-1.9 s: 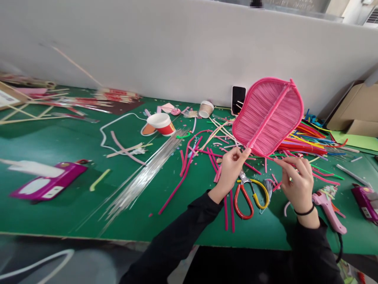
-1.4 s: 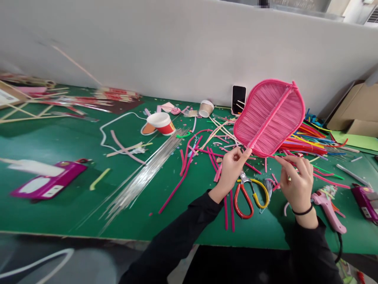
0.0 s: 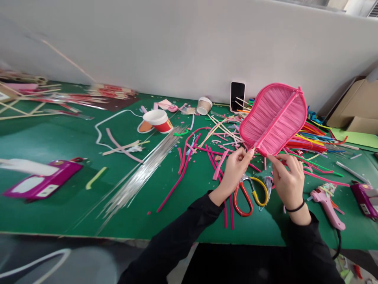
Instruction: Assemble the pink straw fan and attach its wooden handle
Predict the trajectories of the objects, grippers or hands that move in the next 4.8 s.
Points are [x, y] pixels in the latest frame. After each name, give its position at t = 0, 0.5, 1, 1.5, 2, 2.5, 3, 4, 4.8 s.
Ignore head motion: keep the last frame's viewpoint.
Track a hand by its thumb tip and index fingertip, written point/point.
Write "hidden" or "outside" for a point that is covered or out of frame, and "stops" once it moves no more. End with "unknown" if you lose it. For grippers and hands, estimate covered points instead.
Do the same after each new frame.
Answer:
pink woven fan with wooden handle: [274, 120] [274, 122] [266, 116] [266, 111] [267, 115] [264, 114] [258, 109] [260, 116] [259, 117]
long pink pipe cleaner: [309, 174] [307, 174] [294, 181] [291, 153] [330, 131] [330, 92] [319, 92] [311, 89] [302, 91]
left hand: [254, 150]/[245, 162] [255, 149]/[245, 162] [248, 143]/[240, 160] [250, 146]/[239, 162] [252, 147]/[240, 163] [251, 146]/[242, 165] [253, 148]/[241, 168] [252, 147]/[241, 163] [255, 151]/[244, 165]
right hand: [277, 163]/[267, 156] [272, 165]/[263, 158] [266, 194]/[263, 187] [301, 153]/[295, 156] [294, 143]/[294, 148] [282, 133]/[285, 142] [276, 131]/[280, 140] [274, 133]/[278, 143] [268, 131]/[274, 141]

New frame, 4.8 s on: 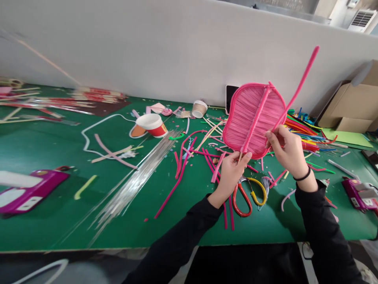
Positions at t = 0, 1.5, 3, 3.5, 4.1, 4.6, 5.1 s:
long pink pipe cleaner: [295, 96] [298, 111] [303, 108] [299, 131] [294, 139] [289, 100] [298, 107]
right hand: [265, 133]/[270, 142] [266, 134]/[267, 142] [282, 126]/[284, 131] [282, 130]/[282, 131] [283, 133]/[280, 133] [279, 143]/[291, 127] [259, 159]/[258, 158]

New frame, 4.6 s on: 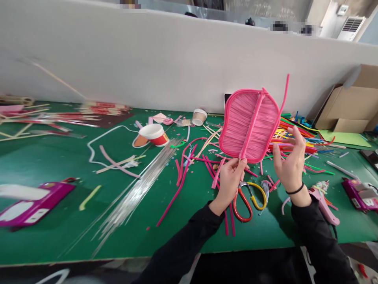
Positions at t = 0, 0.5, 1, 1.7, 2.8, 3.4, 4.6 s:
pink woven fan with wooden handle: [250, 126] [253, 126] [253, 126] [253, 127] [258, 131] [265, 135] [258, 165]
long pink pipe cleaner: [283, 105] [292, 111] [293, 113] [290, 109] [290, 139] [297, 138] [230, 167]
left hand: [247, 158]/[247, 169] [248, 160]/[248, 171] [248, 160]/[248, 173] [247, 159]/[248, 172] [252, 164]/[250, 176] [255, 169]/[250, 181] [241, 172]/[242, 161]
right hand: [275, 147]/[285, 131] [257, 163]/[256, 162] [257, 163]/[256, 164] [258, 164]/[259, 163] [290, 147]/[290, 141] [294, 145]/[294, 140] [273, 149]/[268, 131]

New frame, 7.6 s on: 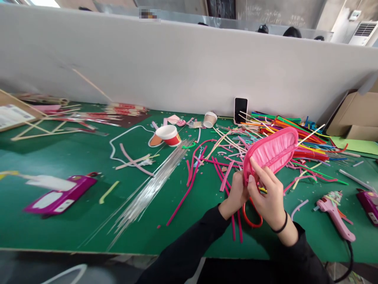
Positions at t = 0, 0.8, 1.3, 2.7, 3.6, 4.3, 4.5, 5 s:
pink woven fan with wooden handle: [272, 152] [270, 152] [267, 151] [271, 168] [258, 203] [261, 207] [259, 203] [258, 204]
left hand: [253, 173]/[251, 182] [258, 176]/[248, 186] [255, 174]/[249, 181] [256, 170]/[256, 161] [255, 175]/[251, 170] [256, 170]/[257, 173] [253, 163]/[253, 171] [253, 165]/[251, 173]
right hand: [252, 176]/[247, 160] [255, 176]/[247, 163] [255, 177]/[245, 166] [241, 192]/[247, 161] [249, 163]/[246, 160] [254, 166]/[251, 167] [255, 164]/[253, 162] [252, 167]/[252, 165]

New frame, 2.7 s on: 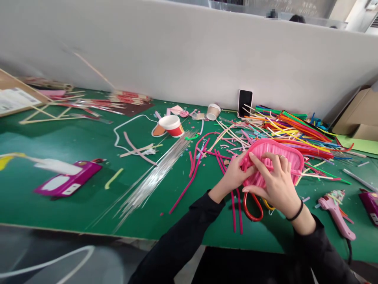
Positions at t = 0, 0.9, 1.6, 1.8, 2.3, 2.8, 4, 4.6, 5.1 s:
pink woven fan with wooden handle: [275, 164] [259, 198] [262, 202] [261, 198] [260, 199] stops
left hand: [259, 165]/[259, 155] [258, 170]/[254, 164] [259, 165]/[260, 168] [256, 157]/[256, 165] [257, 160]/[253, 168] [255, 162]/[255, 167] [251, 158]/[249, 164] [251, 159]/[250, 164] [253, 160]/[252, 164]
right hand: [243, 186]/[250, 155] [252, 158]/[250, 155] [257, 161]/[254, 162] [258, 159]/[256, 157] [255, 161]/[255, 160] [254, 163]/[257, 165] [270, 167]/[265, 161] [269, 164]/[262, 159] [258, 160]/[257, 160]

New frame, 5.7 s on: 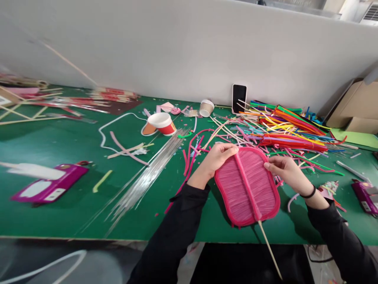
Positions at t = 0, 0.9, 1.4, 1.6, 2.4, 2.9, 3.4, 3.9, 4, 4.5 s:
pink woven fan with wooden handle: [247, 186] [247, 181] [247, 179] [246, 178] [247, 174] [245, 170] stops
left hand: [240, 150]/[238, 156] [238, 146]/[236, 153] [236, 145]/[233, 151] [235, 144]/[232, 151] [232, 142]/[231, 148] [229, 140]/[227, 147] stops
right hand: [263, 164]/[263, 168] [265, 171]/[265, 180] [269, 171]/[267, 178] [271, 176]/[268, 180] [272, 175]/[273, 181] [270, 183]/[270, 188] [265, 189]/[265, 191] [263, 188]/[262, 191] [262, 188]/[262, 191] [262, 183]/[263, 192]

